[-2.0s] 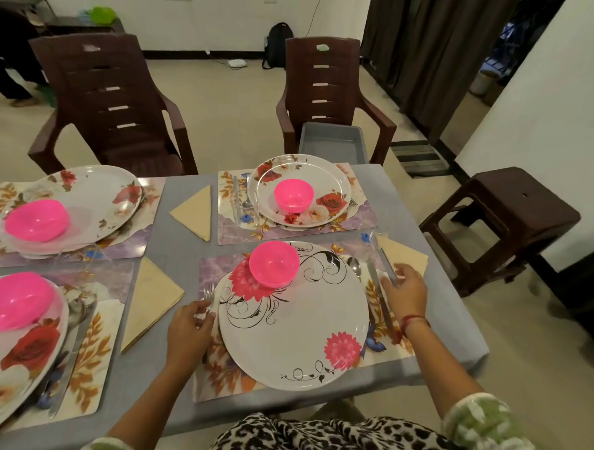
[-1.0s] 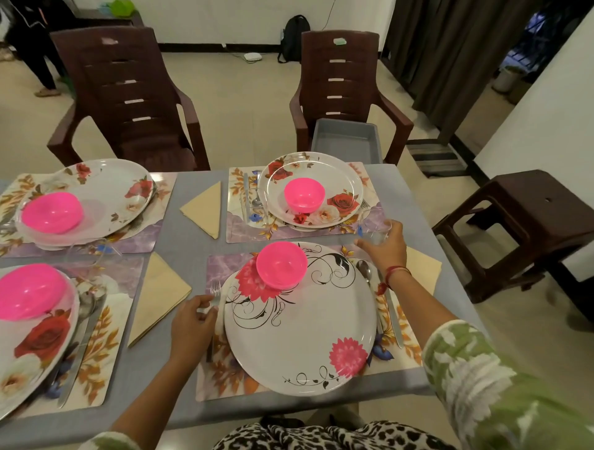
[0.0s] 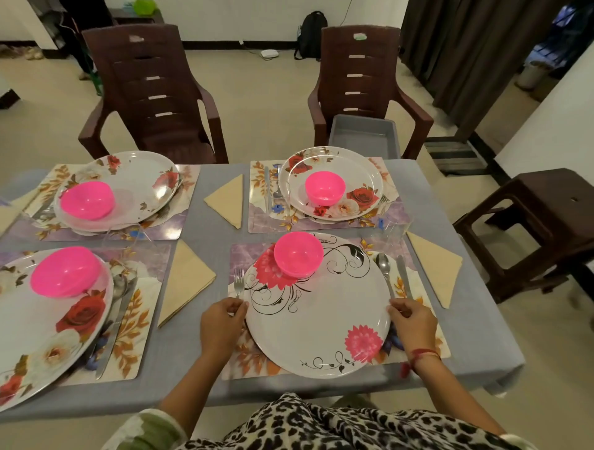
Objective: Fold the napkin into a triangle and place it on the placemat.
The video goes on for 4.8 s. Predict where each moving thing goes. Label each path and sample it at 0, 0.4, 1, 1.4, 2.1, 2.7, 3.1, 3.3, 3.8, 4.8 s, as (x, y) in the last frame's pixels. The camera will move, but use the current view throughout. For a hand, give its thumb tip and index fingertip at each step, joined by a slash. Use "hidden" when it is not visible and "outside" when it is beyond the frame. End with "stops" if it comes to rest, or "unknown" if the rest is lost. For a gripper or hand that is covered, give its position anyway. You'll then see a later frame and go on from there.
left hand: (244, 301)/(242, 302) (244, 300)/(243, 302) (236, 302)/(231, 302) (241, 294)/(237, 300) (226, 305)/(223, 300) (212, 303)/(208, 292) (139, 326)/(133, 314) (87, 340)/(78, 331) outside outside
right hand: (391, 307)/(392, 301) (390, 305)/(390, 301) (392, 303)/(394, 303) (393, 302)/(393, 311) (438, 322)/(440, 319) (397, 305)/(401, 293) (288, 287)/(287, 272) (250, 298)/(245, 289) (170, 295)/(172, 283) (121, 300)/(125, 297)

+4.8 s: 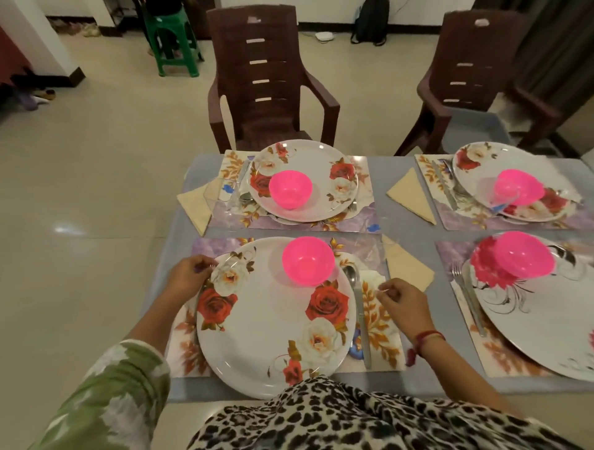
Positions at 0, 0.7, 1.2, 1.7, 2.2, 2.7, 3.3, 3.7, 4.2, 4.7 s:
steel fork: (210, 265) (199, 291) (199, 292) (199, 289) (199, 290) (202, 283) (199, 286) (196, 282) stops
steel table knife: (362, 320) (365, 299) (372, 294) (378, 289) (386, 319) stops
left hand: (212, 269)/(216, 266) (203, 268)/(206, 259) (202, 276)/(205, 265) (204, 275)/(202, 262) (197, 275)/(197, 269) (206, 302)/(201, 304) (191, 292)/(188, 294) (198, 293)/(192, 293) (196, 296)/(192, 294) (188, 285)/(187, 279)
right hand: (377, 294)/(380, 291) (366, 298)/(365, 295) (374, 304)/(375, 307) (371, 284)/(374, 280) (364, 273)/(361, 276) (355, 287)/(360, 289) (361, 282)/(370, 278) (357, 244)/(385, 218) (341, 242)/(372, 219) (392, 283)/(397, 262)

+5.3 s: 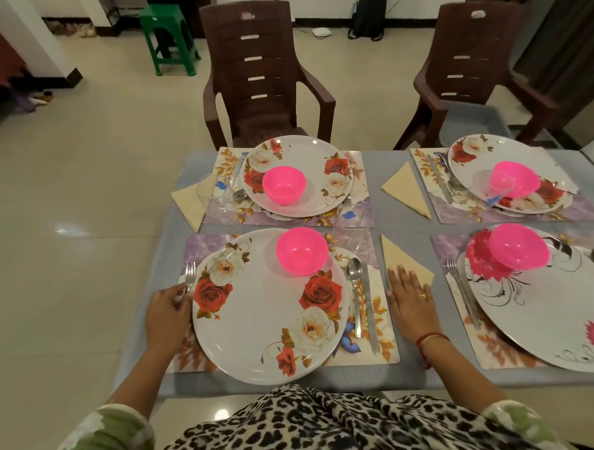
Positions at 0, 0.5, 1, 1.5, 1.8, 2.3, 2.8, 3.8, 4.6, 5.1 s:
floral placemat: (290, 188) (290, 188) (290, 188) (290, 188) (290, 188) (290, 188) (290, 188) (290, 188) (286, 202) (288, 197)
left hand: (188, 294)/(186, 288) (176, 289)/(170, 275) (149, 286)/(144, 278) outside outside (30, 171)/(33, 163) (139, 114)/(146, 111) (285, 120)/(291, 121) (359, 168)/(371, 180) (361, 172)/(366, 182)
right hand: (391, 292)/(398, 266) (387, 282)/(384, 270) (296, 288)/(290, 284) (105, 299)/(117, 295) (73, 273)/(89, 274) (110, 193)/(123, 199) (167, 148)/(179, 157) (205, 156)/(214, 167) (213, 166)/(207, 170) (219, 160)/(213, 166)

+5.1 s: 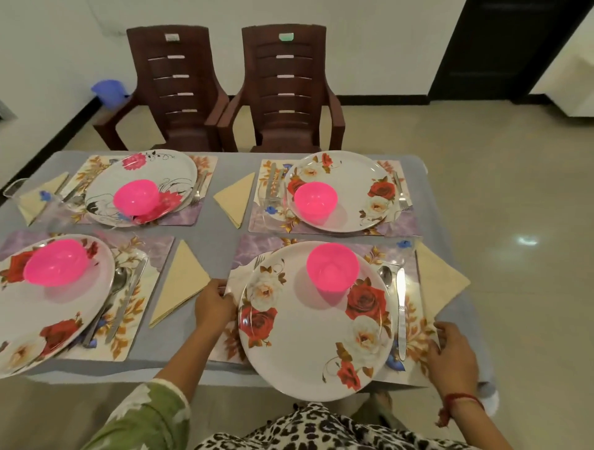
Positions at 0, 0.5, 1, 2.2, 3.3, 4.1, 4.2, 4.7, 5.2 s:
floral placemat: (323, 308) (312, 300) stops
folded beige napkin: (438, 280) (438, 280) (438, 280) (433, 267) (434, 278) stops
steel fork: (257, 264) (257, 264) (257, 264) (257, 264) (257, 264) (236, 256) (234, 256) (229, 267) (229, 267)
steel table knife: (402, 311) (402, 311) (402, 311) (402, 311) (402, 311) (377, 288) (376, 287) (384, 282) (381, 295)
steel spoon: (386, 276) (386, 276) (386, 276) (386, 276) (386, 276) (386, 276) (386, 276) (386, 276) (369, 269)
left hand: (228, 296)/(227, 284) (210, 296)/(211, 285) (210, 293)/(210, 284) (226, 285)/(220, 273) (212, 294)/(208, 288) (242, 260)/(241, 258) (242, 261)/(242, 259) (231, 262)/(230, 257) (228, 277)/(224, 275)
right hand: (433, 340)/(437, 328) (422, 326)/(418, 318) (415, 321)/(414, 315) (418, 294)/(421, 272) (412, 305)/(414, 299) (379, 288)/(383, 286) (380, 287)/(383, 285) (394, 283)/(399, 282) (372, 265)/(373, 262)

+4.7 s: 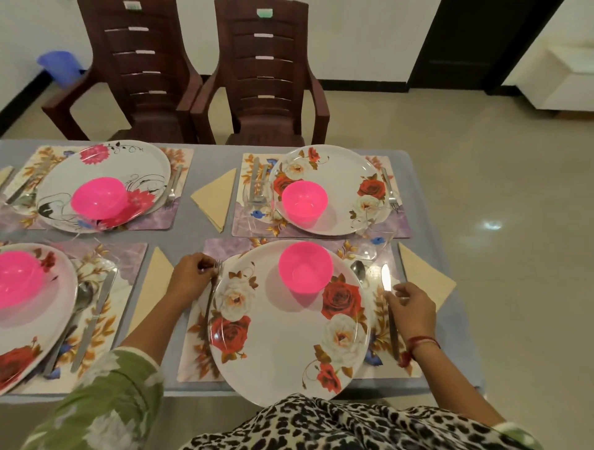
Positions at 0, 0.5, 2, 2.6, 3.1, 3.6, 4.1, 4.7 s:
steel fork: (213, 281) (214, 283) (201, 301) stops
steel table knife: (390, 304) (395, 331) stops
steel spoon: (358, 271) (362, 274) (375, 281) stops
white plate with roses: (289, 321) (289, 321) (290, 317) (290, 307) stops
pink plastic bowl: (305, 268) (305, 268) (305, 268) (305, 268) (304, 257) (323, 258) stops
left hand: (214, 271)/(212, 264) (212, 289)/(207, 287) (262, 403)/(249, 334) (264, 387)/(250, 317) (266, 390)/(251, 322) (266, 388)/(247, 321) (260, 387)/(243, 322) (226, 339)/(199, 300)
right hand: (388, 290)/(392, 288) (365, 271)/(366, 268) (359, 242)/(391, 211) (358, 244)/(390, 210) (308, 282)/(305, 270) (317, 289)/(320, 267) (356, 242)/(378, 202) (341, 270)/(365, 236)

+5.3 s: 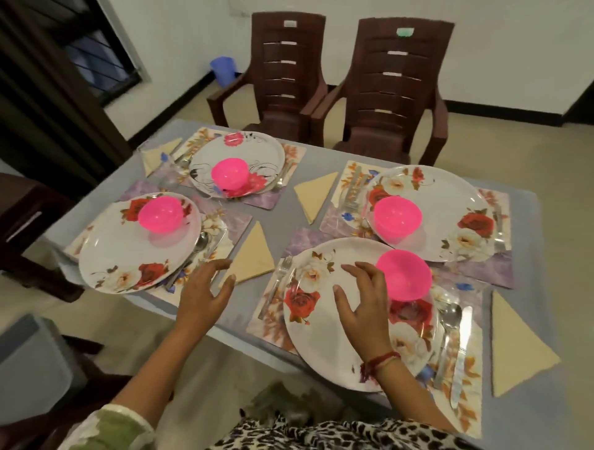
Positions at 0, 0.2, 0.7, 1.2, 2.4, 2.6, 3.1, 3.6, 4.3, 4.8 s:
steel fork: hidden hidden hidden (127, 202) (116, 212) (114, 214) (103, 217) (106, 209) (109, 208) (106, 213)
steel spoon: (200, 242) (200, 242) (200, 242) (200, 242) (205, 243) (206, 245) (213, 240) stops
steel table knife: (204, 260) (204, 260) (204, 260) (204, 260) (204, 260) (204, 260) (198, 275) (215, 248) (213, 250) (209, 261)
left hand: (236, 275)/(231, 263) (195, 266)/(188, 246) (108, 220)/(109, 211) (101, 215)/(104, 210) (115, 204)/(123, 197) (113, 205)/(121, 197) (101, 209)/(111, 199) (95, 211)/(103, 207) (99, 212)/(104, 208) (92, 216)/(98, 210)
right hand: (338, 286)/(341, 265) (312, 278)/(318, 257) (219, 248)/(227, 239) (202, 261)/(211, 252) (201, 234)/(212, 227) (206, 236)/(205, 234) (212, 229)/(219, 225) (205, 252)/(215, 249) (203, 249)/(216, 244) (206, 283)/(212, 280)

